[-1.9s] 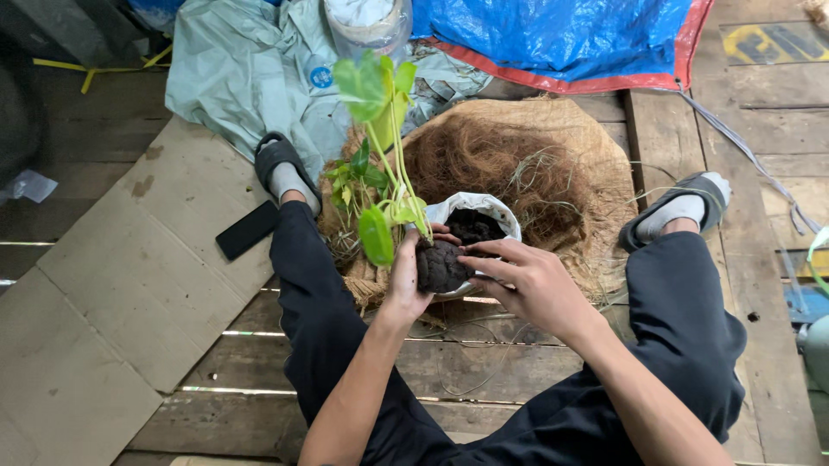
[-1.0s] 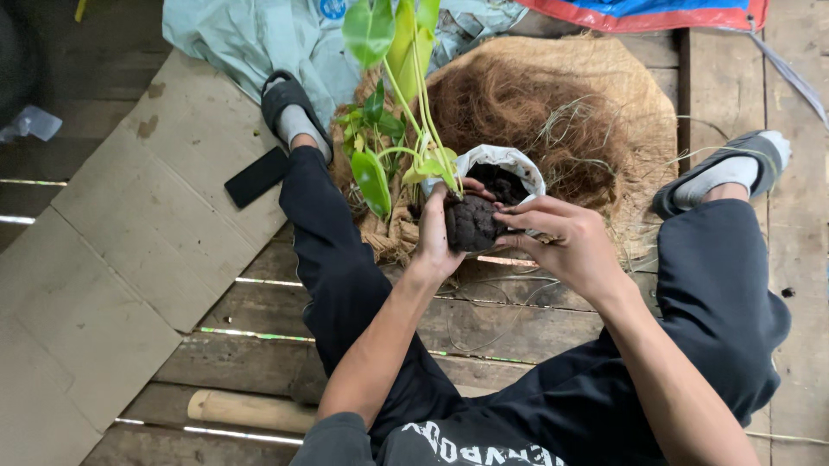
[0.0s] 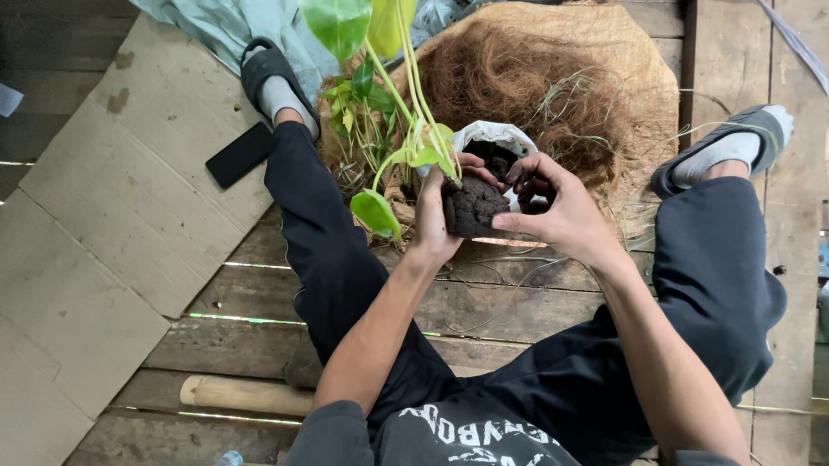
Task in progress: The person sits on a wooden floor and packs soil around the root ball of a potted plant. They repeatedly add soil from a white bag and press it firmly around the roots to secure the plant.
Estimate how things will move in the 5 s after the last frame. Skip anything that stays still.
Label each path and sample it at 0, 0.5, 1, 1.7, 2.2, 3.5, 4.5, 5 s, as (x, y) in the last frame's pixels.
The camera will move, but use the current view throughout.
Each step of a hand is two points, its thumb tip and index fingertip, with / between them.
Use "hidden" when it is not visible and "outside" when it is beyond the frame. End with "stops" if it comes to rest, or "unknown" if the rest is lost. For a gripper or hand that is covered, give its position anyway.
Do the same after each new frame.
green leafy plant with soil root ball: (473, 205) (473, 205) (478, 203) (458, 191) (460, 188) (499, 202) (498, 198) (506, 205)
white bag of soil: (495, 162) (495, 162) (495, 162) (503, 180) (503, 228) (515, 252) stops
left hand: (436, 157)/(477, 164) (438, 159)/(475, 165) (446, 160)/(477, 163) (413, 151)/(445, 152) (417, 146)/(447, 146) (456, 156)/(492, 161) (461, 149)/(496, 154) (471, 160)/(504, 167)
right hand: (494, 225)/(511, 183) (490, 226)/(513, 182) (503, 203)/(519, 172) (491, 237)/(483, 229) (516, 288)/(518, 287) (549, 173)/(545, 148) (622, 170)/(642, 162) (568, 186)/(558, 149)

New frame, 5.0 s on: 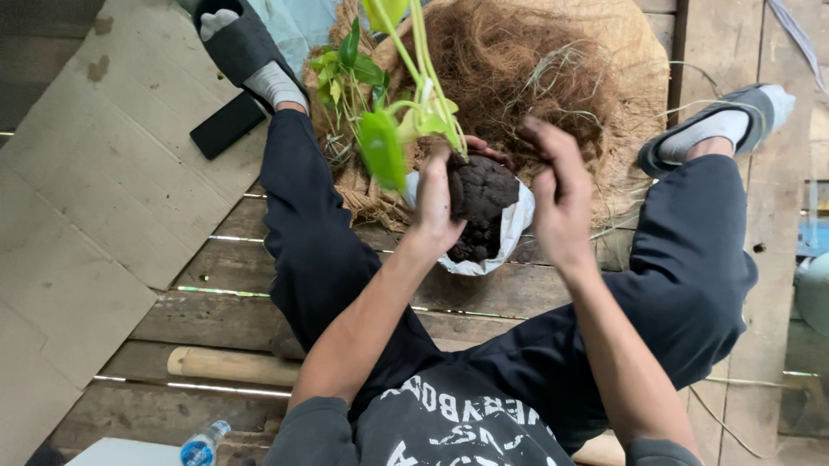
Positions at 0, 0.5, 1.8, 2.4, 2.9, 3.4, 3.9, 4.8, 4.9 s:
green leafy plant with soil root ball: (482, 185) (491, 198) (481, 178) (495, 168) (476, 153) (474, 164) (484, 163) (484, 177) (484, 177)
left hand: (446, 139)/(479, 146) (463, 164)/(497, 175) (458, 133)/(478, 122) (473, 142)/(500, 123) (458, 129)/(483, 115) (453, 130)/(485, 111) (458, 118)/(483, 116) (462, 131)/(495, 125) (460, 129)/(492, 129)
right hand: (540, 164)/(531, 126) (510, 214)/(525, 130) (512, 181)/(501, 144) (526, 173)/(513, 138) (489, 183)/(493, 139) (475, 185)/(489, 131) (466, 194)/(487, 130) (467, 209)/(496, 139) (467, 210)/(504, 135)

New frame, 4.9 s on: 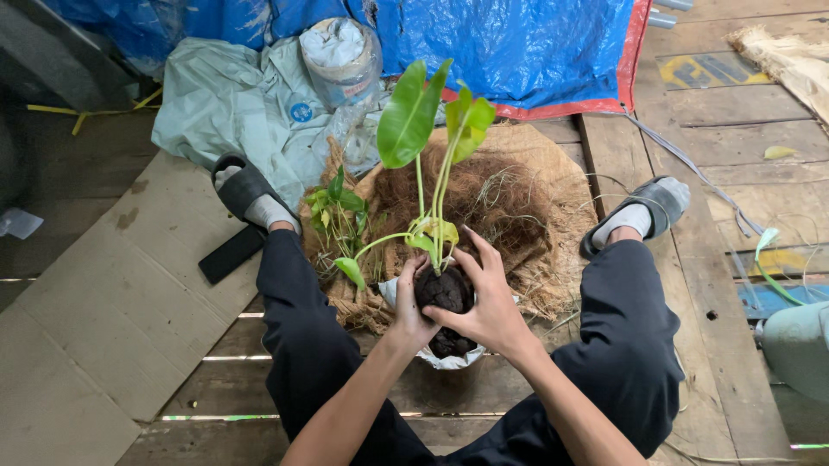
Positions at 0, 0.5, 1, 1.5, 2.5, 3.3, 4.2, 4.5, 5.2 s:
green leafy plant with soil root ball: (443, 287) (435, 281) (427, 277) (428, 278) (422, 293) (422, 300) (428, 306) (429, 302) (437, 309)
left hand: (418, 254)/(444, 251) (407, 253)/(422, 251) (397, 254)/(414, 247) (395, 258)/(413, 251) (384, 274)/(404, 269) (388, 282)/(408, 278) (394, 283)/(412, 278) (394, 280)/(413, 274) (405, 274)/(448, 274)
right hand: (431, 315)/(450, 249) (429, 306)/(443, 248) (435, 294)/(442, 250) (440, 291)/(440, 256) (437, 316)/(436, 283) (435, 319)/(427, 297) (439, 312)/(442, 275) (433, 317)/(439, 275) (437, 331)/(442, 287)

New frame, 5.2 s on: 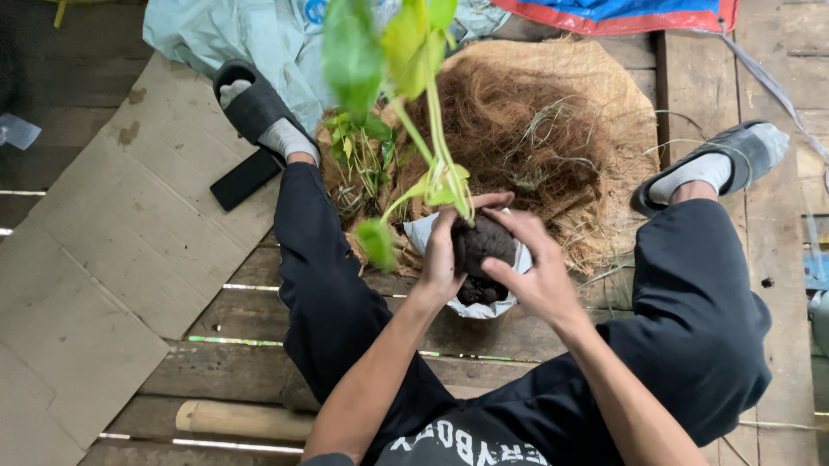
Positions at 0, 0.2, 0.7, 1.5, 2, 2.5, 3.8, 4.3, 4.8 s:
green leafy plant with soil root ball: (482, 242) (487, 244) (454, 223) (455, 226) (455, 230) (454, 227) (464, 217) (489, 226) (466, 177)
white bag of soil: (479, 282) (479, 282) (482, 263) (498, 255) stops
left hand: (448, 196)/(500, 200) (462, 204)/(503, 202) (416, 183)/(457, 187) (418, 186)/(456, 189) (419, 189)/(458, 190) (416, 187)/(457, 191) (435, 176)/(469, 179) (461, 176)/(498, 185) (435, 119)/(479, 130)
right hand: (480, 269)/(490, 215) (481, 268)/(497, 214) (500, 215)/(503, 200) (487, 224)/(484, 206) (488, 239)/(485, 221) (497, 260)/(485, 228) (504, 236)/(505, 222) (512, 230)/(511, 201) (495, 228)/(505, 212)

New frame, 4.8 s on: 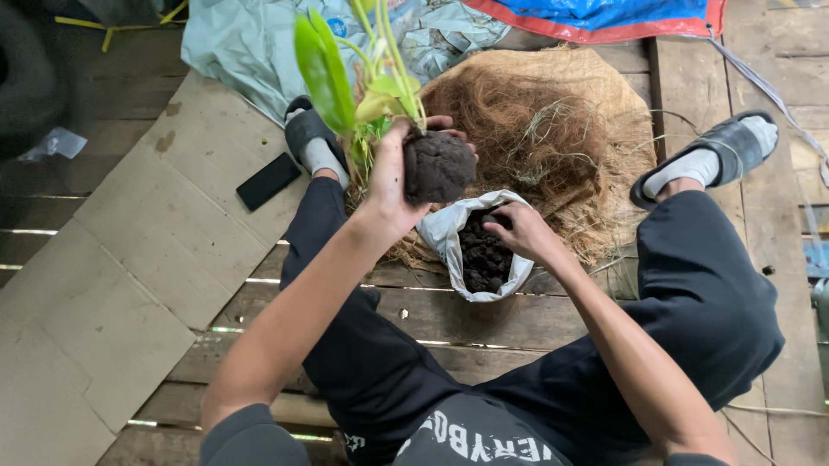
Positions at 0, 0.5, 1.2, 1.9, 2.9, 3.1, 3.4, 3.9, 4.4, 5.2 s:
green leafy plant with soil root ball: (438, 164) (431, 202) (430, 202) (443, 214) (457, 233) (457, 234) (457, 235) (452, 238) stops
small clump of dark soil: hidden hidden (489, 209) (499, 161) (484, 188) (478, 187) (476, 188) (475, 197) stops
left hand: (407, 114)/(446, 121) (401, 159)/(432, 165) (394, 161)/(428, 165) (409, 170)/(456, 173) (434, 184)/(479, 191) (432, 187)/(476, 193) (437, 190)/(478, 195) (430, 192)/(473, 199) (433, 194)/(476, 200) (436, 194)/(478, 205)
right hand: (478, 224)/(489, 211) (493, 218)/(500, 207) (497, 199)/(486, 201) (509, 157)/(496, 146) (505, 180)/(489, 171) (501, 188)/(498, 159) (493, 200)/(494, 183) (545, 167)/(541, 142) (549, 163)/(555, 127) (546, 163)/(558, 146)

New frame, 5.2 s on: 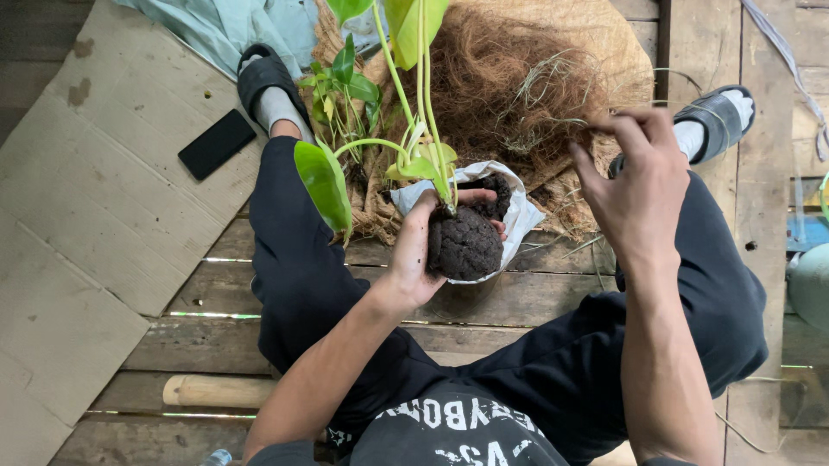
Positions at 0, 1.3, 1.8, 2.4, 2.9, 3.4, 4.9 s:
green leafy plant with soil root ball: (464, 242) (463, 245) (462, 241) (460, 235) (462, 233) (463, 235) (441, 203)
small clump of dark soil: (494, 190) (493, 196) (493, 194) (491, 192) (492, 190) (493, 192) (529, 179)
left hand: (441, 182)/(492, 197) (440, 184)/(488, 204) (436, 181)/(486, 200) (435, 178)/(480, 192) (436, 176)/(480, 191) (435, 176)/(482, 195) (396, 154)/(452, 150)
right hand: (577, 148)/(596, 129) (532, 172)/(534, 162) (610, 135)/(638, 126) (654, 122)/(658, 112) (633, 133)/(649, 98) (584, 157)/(620, 96) (533, 191)/(522, 165)

